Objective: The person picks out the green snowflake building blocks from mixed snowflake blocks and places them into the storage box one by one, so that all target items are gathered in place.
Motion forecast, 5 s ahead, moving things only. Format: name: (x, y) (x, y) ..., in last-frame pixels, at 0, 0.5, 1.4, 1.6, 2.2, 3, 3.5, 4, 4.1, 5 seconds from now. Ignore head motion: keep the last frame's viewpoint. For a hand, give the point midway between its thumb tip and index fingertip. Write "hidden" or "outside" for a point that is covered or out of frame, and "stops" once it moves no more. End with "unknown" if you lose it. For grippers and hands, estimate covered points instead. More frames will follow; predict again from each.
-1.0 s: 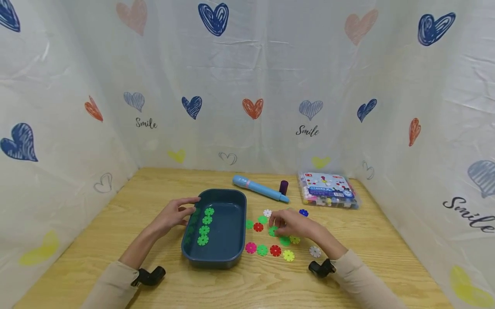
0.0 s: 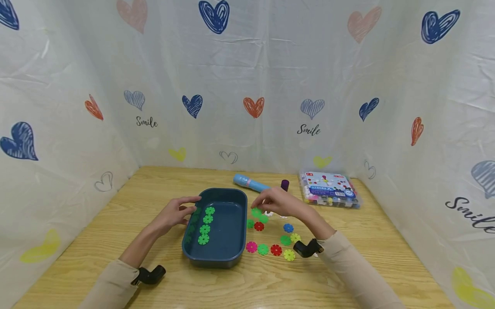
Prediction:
green snowflake block: (257, 213) (236, 207) (206, 225) (203, 232) (200, 243) (204, 251) stops
right hand: (253, 210) (230, 204) (199, 222) (197, 228) (194, 240) (201, 225) (248, 199) (280, 208) (284, 208) (290, 212)

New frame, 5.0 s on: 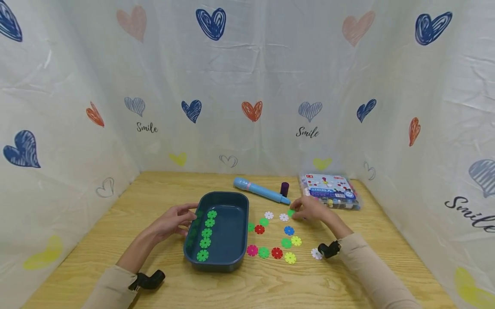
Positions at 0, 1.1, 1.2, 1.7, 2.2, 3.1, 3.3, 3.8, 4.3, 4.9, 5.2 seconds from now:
green snowflake block: (292, 213) (291, 213) (291, 213) (292, 215) (291, 211) (266, 199) (257, 197) (239, 200) (227, 204) (225, 209) (226, 211)
right hand: (289, 214) (291, 216) (291, 217) (292, 215) (289, 210) (262, 197) (252, 195) (234, 197) (223, 201) (222, 206) (223, 208)

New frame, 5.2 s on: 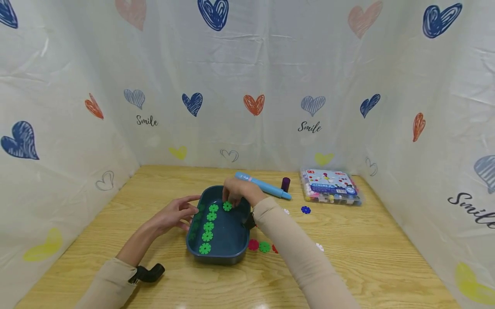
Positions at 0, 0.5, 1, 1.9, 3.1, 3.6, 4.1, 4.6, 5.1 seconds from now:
green snowflake block: (287, 238) (287, 238) (287, 238) (287, 238) (287, 236) (287, 235) (286, 231) (285, 227) (272, 214)
right hand: (224, 203) (225, 198) (250, 189) (285, 232) (286, 239) (286, 239) (284, 235) (281, 227) (268, 213)

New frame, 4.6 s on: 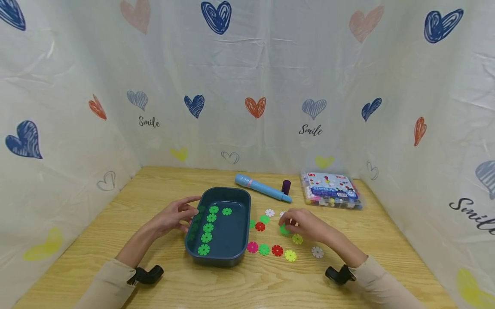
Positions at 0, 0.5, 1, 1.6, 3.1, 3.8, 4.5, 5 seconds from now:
green snowflake block: (285, 229) (272, 216) (253, 207) (240, 209) (225, 217) stops
right hand: (280, 230) (268, 216) (248, 207) (234, 206) (221, 214) (228, 204) (252, 214) (262, 235)

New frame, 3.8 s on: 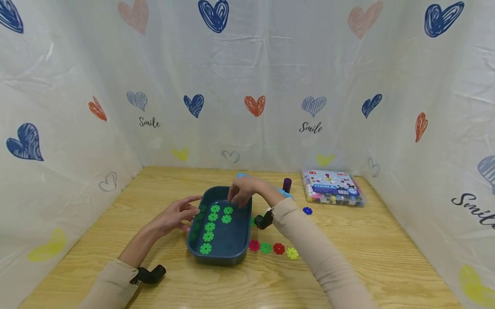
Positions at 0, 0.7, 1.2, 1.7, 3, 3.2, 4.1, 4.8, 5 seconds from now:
green snowflake block: (266, 248) (266, 248) (266, 248) (266, 248) (265, 245) (266, 240) (248, 216) (223, 211) (219, 212)
right hand: (228, 203) (253, 212) (263, 233) (263, 245) (261, 244) (263, 239) (242, 214) (217, 210) (213, 210)

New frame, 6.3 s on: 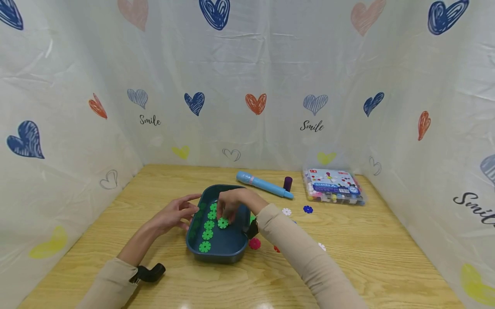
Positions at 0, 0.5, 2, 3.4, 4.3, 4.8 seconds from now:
right hand: (218, 220) (219, 219) (270, 209) (267, 220) (267, 220) (264, 214)

